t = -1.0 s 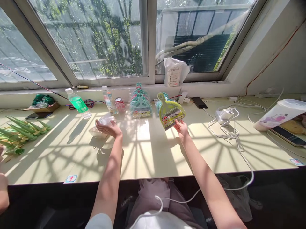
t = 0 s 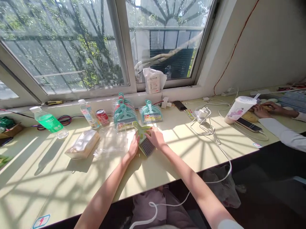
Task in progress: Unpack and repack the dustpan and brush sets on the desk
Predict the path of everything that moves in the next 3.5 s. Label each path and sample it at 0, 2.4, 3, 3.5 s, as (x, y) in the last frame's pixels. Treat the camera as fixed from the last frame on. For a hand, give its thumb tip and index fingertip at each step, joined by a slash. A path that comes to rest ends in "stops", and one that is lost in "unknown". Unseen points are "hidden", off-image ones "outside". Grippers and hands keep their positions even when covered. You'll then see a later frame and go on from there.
lime green dustpan: (145, 141) (151, 147) (143, 136) (145, 136)
lime green hand brush: (146, 144) (154, 148) (145, 138) (147, 137)
yellow printed label card: (190, 114) (190, 114) (193, 116) (174, 106)
right hand: (147, 131)/(148, 133) (147, 142)/(148, 142) (181, 113)/(181, 112) (170, 115)/(167, 113)

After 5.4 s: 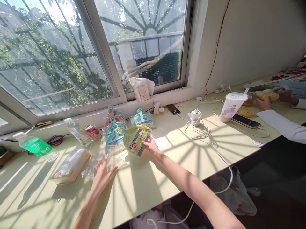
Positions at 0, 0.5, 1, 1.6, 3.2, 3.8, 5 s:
lime green dustpan: (134, 139) (135, 137) (132, 146) (132, 145) (138, 133) (138, 133) (136, 140)
lime green hand brush: (136, 139) (137, 137) (134, 146) (134, 145) (139, 135) (139, 134) (137, 141)
yellow printed label card: (140, 142) (139, 139) (135, 149) (132, 149) (138, 142) (138, 141) (135, 145)
clear plastic bag: (97, 165) (99, 133) (102, 150) (113, 144) (136, 137) (137, 137) (136, 143)
left hand: (117, 163)/(110, 154) (109, 139)/(108, 133) (114, 147)/(117, 146) (114, 143)/(117, 142) (136, 141)/(139, 140) (138, 142)/(138, 140) (130, 144)/(133, 140)
right hand: (140, 141)/(144, 136) (140, 140)/(145, 135) (139, 147)/(143, 140) (137, 147)/(141, 141) (142, 141)/(148, 139) (144, 136)/(147, 136) (149, 136)/(148, 139)

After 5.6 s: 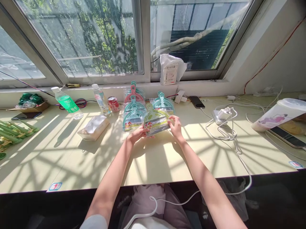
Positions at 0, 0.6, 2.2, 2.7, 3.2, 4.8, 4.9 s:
lime green dustpan: (156, 122) (169, 112) (172, 118) (163, 99) stops
lime green hand brush: (156, 122) (169, 114) (173, 120) (163, 100) stops
yellow printed label card: (158, 127) (168, 118) (174, 126) (163, 105) stops
clear plastic bag: (157, 124) (168, 116) (173, 123) (163, 102) stops
bagged teal dustpan sets: (163, 104) (163, 104) (162, 102) (161, 87) (158, 87) hidden hidden
teal dustpan: (134, 118) (134, 118) (134, 118) (134, 118) (134, 118) (147, 117) (148, 118)
teal hand brush: (134, 120) (134, 120) (134, 120) (134, 120) (134, 120) (149, 119) (150, 120)
yellow printed label card: (132, 126) (132, 126) (132, 126) (132, 126) (132, 126) (153, 123) (154, 124)
clear plastic bag: (133, 122) (133, 122) (133, 122) (133, 122) (133, 122) (149, 119) (150, 120)
left hand: (151, 130)/(152, 123) (159, 118)/(158, 119) unknown
right hand: (168, 120)/(168, 119) (177, 117)/(180, 113) (180, 120)/(181, 115) (168, 101)/(171, 95) (166, 99)/(171, 95) (159, 123)/(161, 126) (158, 123)/(160, 126)

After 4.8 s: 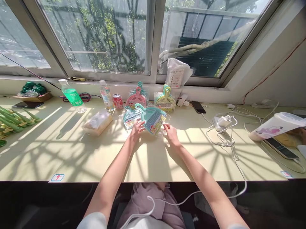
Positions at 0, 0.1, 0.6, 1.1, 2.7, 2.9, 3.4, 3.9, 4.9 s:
teal dustpan: (152, 118) (153, 119) (158, 125) (161, 121) (155, 127) (155, 127) (167, 139) (172, 142) (167, 134)
teal hand brush: (153, 120) (155, 121) (160, 127) (162, 123) (183, 135) (184, 134) (172, 137) (175, 141) (168, 136)
yellow printed label card: (157, 124) (158, 126) (167, 131) (168, 128) (204, 124) stops
clear plastic bag: (153, 120) (154, 121) (134, 117) (129, 117) (123, 118) stops
left hand: (147, 121)/(145, 119) (148, 122)/(146, 119) (127, 115)/(129, 117) (140, 119)/(141, 118) (147, 121)/(149, 121) (146, 121)/(147, 123) (157, 131)/(158, 134) (158, 131)/(163, 131) (165, 130)/(163, 126)
right hand: (163, 124)/(163, 128) (161, 125)/(162, 127) (166, 126)/(168, 123) (167, 124)/(170, 123) (181, 124)/(182, 128) (180, 132)/(181, 131) (173, 128)/(173, 128) (167, 133)/(167, 132) (173, 122)/(170, 123)

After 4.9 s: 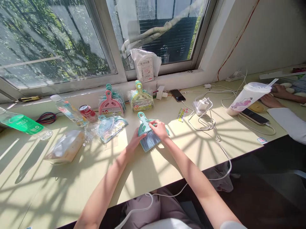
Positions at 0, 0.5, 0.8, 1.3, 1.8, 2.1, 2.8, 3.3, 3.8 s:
teal dustpan: (150, 135) (133, 123) (131, 124) (133, 125) (134, 125) (134, 125) (132, 126) (134, 123) (135, 122)
teal hand brush: (151, 137) (135, 126) (133, 125) (135, 127) (136, 128) (135, 128) (134, 127) (136, 124) (137, 123)
yellow printed label card: (182, 114) (167, 127) (159, 134) (159, 132) (154, 133) (156, 132) (137, 129) (137, 129) (140, 127)
left hand: (146, 132)/(144, 127) (128, 123)/(131, 122) (125, 122)/(129, 121) (129, 127)/(128, 124) (129, 127)/(128, 124) (129, 127)/(128, 124) (133, 128)/(131, 123) (135, 129)/(131, 122) unknown

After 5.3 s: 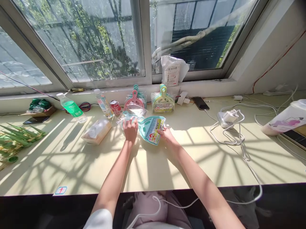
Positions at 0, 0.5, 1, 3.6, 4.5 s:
teal dustpan: (150, 128) (150, 129) (153, 123) (144, 123) (151, 123)
teal hand brush: (152, 129) (151, 130) (154, 124) (146, 126) (152, 125)
yellow printed label card: (156, 131) (155, 132) (157, 128) (149, 129) (154, 128)
clear plastic bag: (130, 120) (133, 122) (150, 122) (146, 126) (153, 127)
left hand: (137, 122)/(139, 119) (138, 122)/(139, 121) (140, 118)/(139, 113) (148, 121)/(156, 120) (146, 126)/(145, 123)
right hand: (155, 130)/(157, 128) (154, 130)/(156, 129) (157, 127)/(159, 126) (151, 129)/(154, 127) (167, 127)/(165, 122)

